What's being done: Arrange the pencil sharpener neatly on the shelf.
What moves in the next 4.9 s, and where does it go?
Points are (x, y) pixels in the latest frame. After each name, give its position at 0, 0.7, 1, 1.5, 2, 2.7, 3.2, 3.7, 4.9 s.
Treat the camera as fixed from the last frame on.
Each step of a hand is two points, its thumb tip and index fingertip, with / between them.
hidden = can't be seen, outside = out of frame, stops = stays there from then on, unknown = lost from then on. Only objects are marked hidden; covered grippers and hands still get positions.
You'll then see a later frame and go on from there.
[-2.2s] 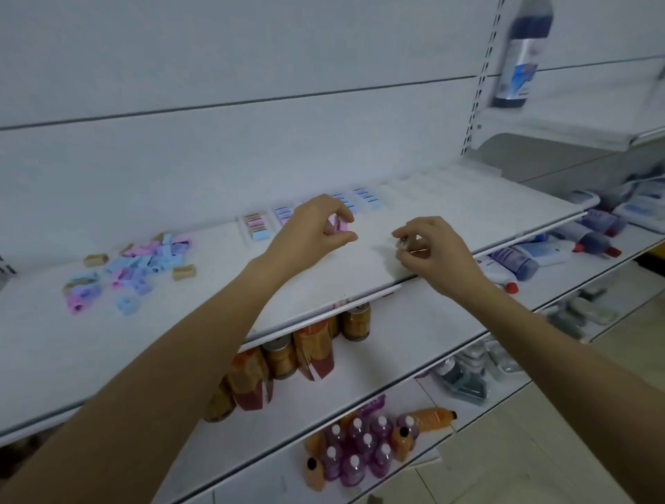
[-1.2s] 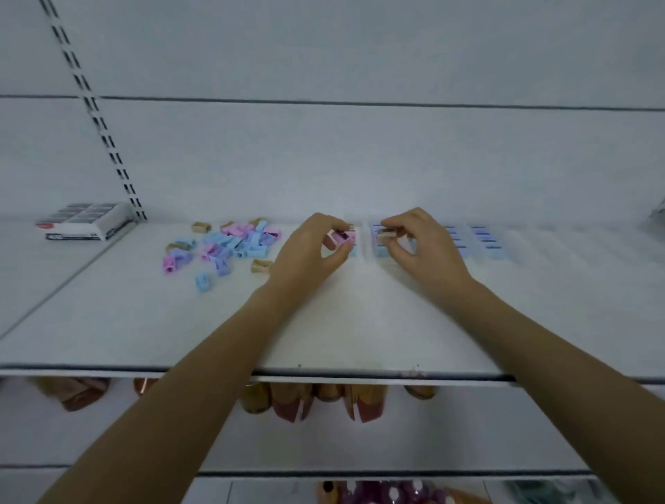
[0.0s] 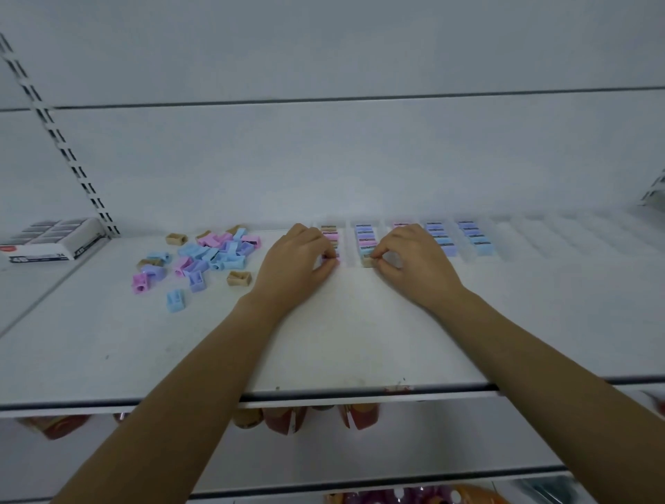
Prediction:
brown pencil sharpener: (176, 239) (176, 239) (176, 239) (176, 239) (176, 239) (176, 239) (153, 231) (128, 223) (216, 228)
blue pencil sharpener: (159, 257) (159, 257) (159, 257) (159, 257) (159, 257) (159, 257) (159, 257) (155, 242) (280, 264)
left hand: (334, 255)/(328, 261) (333, 257)/(326, 261) (330, 260)/(324, 266) (283, 209)/(280, 194) outside (116, 248)/(141, 242) (168, 235)/(170, 230) (134, 229)/(121, 218) (230, 249)/(231, 230)
right hand: (379, 260)/(378, 261) (381, 259)/(377, 258) (379, 256)/(374, 255) (314, 248)/(308, 236) (129, 279)/(130, 267) (174, 236)/(171, 231) (173, 242)/(169, 235) (162, 245)/(156, 240) (282, 276)/(266, 249)

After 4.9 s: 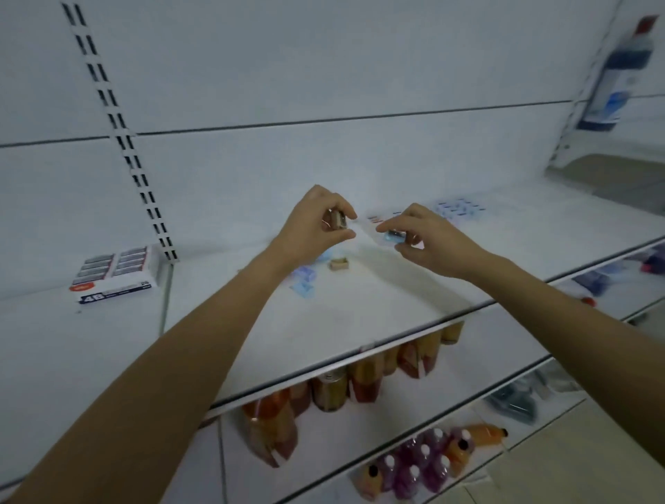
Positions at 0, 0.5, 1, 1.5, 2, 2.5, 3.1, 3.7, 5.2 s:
brown pencil sharpener: (337, 219) (439, 218) (437, 195) (435, 191) (446, 215) (447, 227) (446, 228) (452, 226) hidden
blue pencil sharpener: (395, 237) (504, 237) (492, 207) (468, 189) (476, 206) (471, 221) stops
left hand: (352, 233)/(353, 217) (454, 234)/(448, 219) (441, 201)/(447, 194) (441, 193)/(440, 190) (447, 217)/(442, 216) (445, 226)/(444, 227) (447, 226)/(440, 225) (458, 219)/(445, 226) (250, 241)/(247, 241)
right hand: (397, 245)/(377, 229) (505, 246)/(483, 232) (494, 213)/(475, 203) (467, 194)/(458, 187) (476, 209)/(465, 206) (471, 223)/(470, 221) (470, 220)/(466, 217) (478, 220)/(471, 222) (332, 249)/(324, 249)

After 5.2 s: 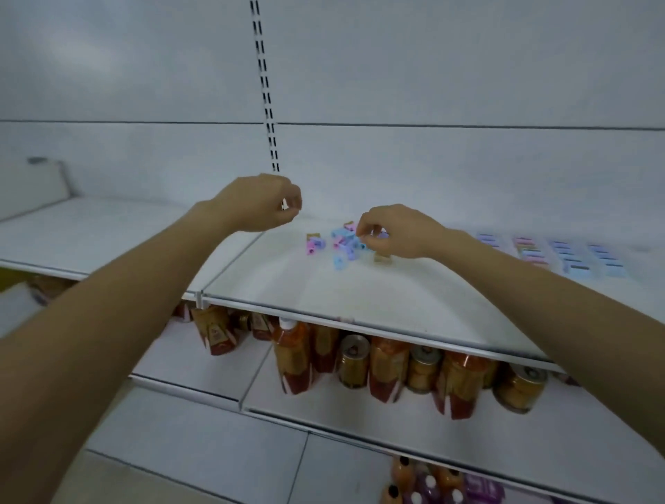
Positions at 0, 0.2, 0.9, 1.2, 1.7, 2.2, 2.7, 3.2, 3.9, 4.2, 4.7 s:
brown pencil sharpener: (313, 236) (313, 236) (313, 236) (306, 227) (292, 209) (293, 204) (299, 207) (371, 195) (604, 230) (633, 218) (582, 209)
pink pencil sharpener: (311, 247) (311, 247) (311, 247) (311, 247) (301, 232) (306, 211) (329, 215) (422, 238) outside outside (639, 258)
left hand: (295, 206)/(298, 207) (287, 234)/(297, 227) (303, 237)/(305, 226) (305, 233)/(310, 229) (296, 218)/(290, 204) (296, 211)/(296, 202) (302, 213)/(302, 203) (378, 199)/(381, 192) (601, 228)/(601, 228) (639, 220)/(636, 217) (587, 215)/(582, 209)
right hand: (364, 237)/(362, 236) (345, 239)/(341, 238) (315, 233)/(316, 228) (312, 232)/(315, 227) (302, 232)/(297, 229) (310, 215)/(303, 196) (334, 217)/(327, 206) (425, 243)/(417, 231) outside outside (638, 261)/(626, 257)

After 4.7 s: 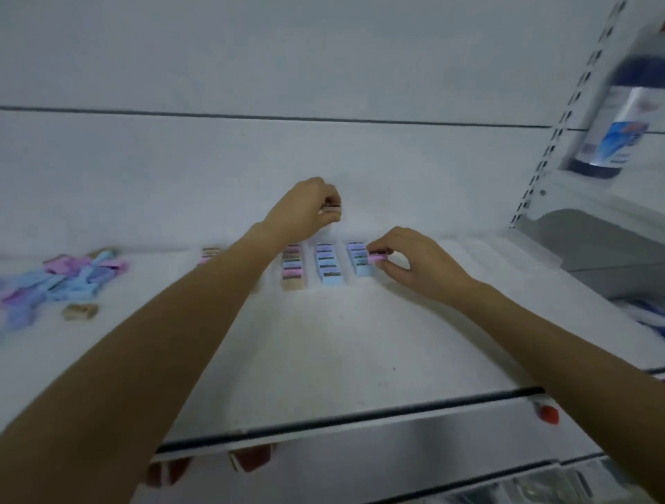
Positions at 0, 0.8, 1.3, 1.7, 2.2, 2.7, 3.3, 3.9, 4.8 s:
brown pencil sharpener: (330, 208) (343, 238) (351, 219) (392, 236) (390, 245) stops
pink pencil sharpener: (377, 256) (366, 279) stops
left hand: (336, 213)/(334, 206) (347, 240)/(341, 230) (352, 218)/(353, 214) (396, 235)/(386, 230) (393, 237)/(386, 236) (386, 208)/(380, 202) (186, 198)/(178, 193) outside (6, 263)/outside
right hand: (375, 259)/(371, 254) (373, 277)/(370, 280) (422, 228)/(412, 225) (418, 255)/(411, 256) (417, 255)/(412, 257) (411, 241)/(397, 234) (258, 277)/(230, 255) (63, 276)/(25, 247) (56, 257)/(45, 260)

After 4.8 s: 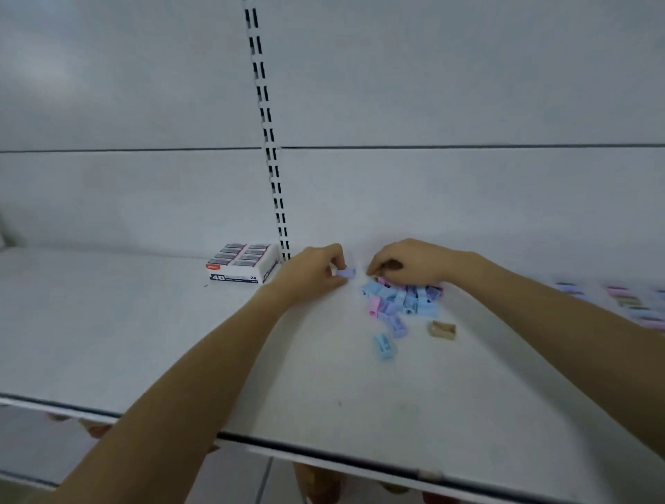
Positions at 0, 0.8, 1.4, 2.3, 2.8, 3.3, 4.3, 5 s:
purple pencil sharpener: (345, 273) (351, 279) (357, 282) (368, 239) (626, 272) outside outside outside
brown pencil sharpener: hidden (384, 260) (392, 269) (418, 268) outside outside outside outside
left hand: (352, 273)/(339, 270) (352, 278)/(353, 269) (357, 284)/(365, 277) (366, 238)/(375, 223) (638, 282)/(634, 267) outside outside outside
right hand: (384, 272)/(368, 272) (391, 270)/(383, 241) (394, 278)/(387, 251) (420, 282)/(412, 256) outside outside outside outside

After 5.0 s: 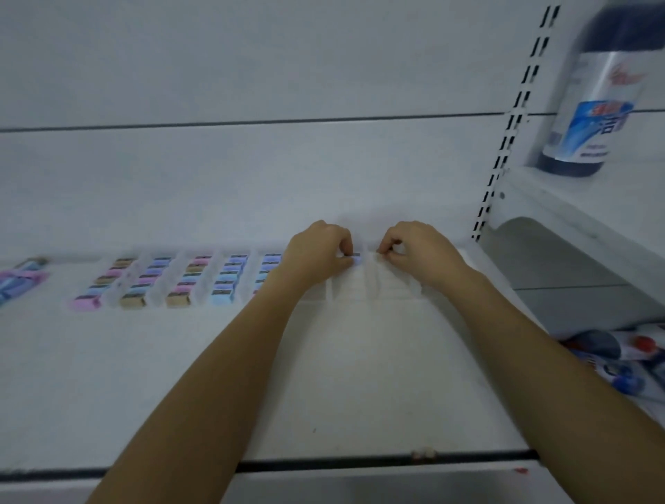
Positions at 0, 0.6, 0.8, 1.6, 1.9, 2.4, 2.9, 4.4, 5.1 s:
left hand: (359, 252)/(348, 247) (346, 246)/(340, 257) (346, 248)/(342, 260) (317, 220)/(321, 217) (221, 201)/(228, 196) outside outside outside outside
right hand: (389, 248)/(381, 249) (391, 252)/(379, 252) (391, 253)/(378, 252) (395, 227)/(375, 225) (306, 248)/(290, 246) outside outside outside outside

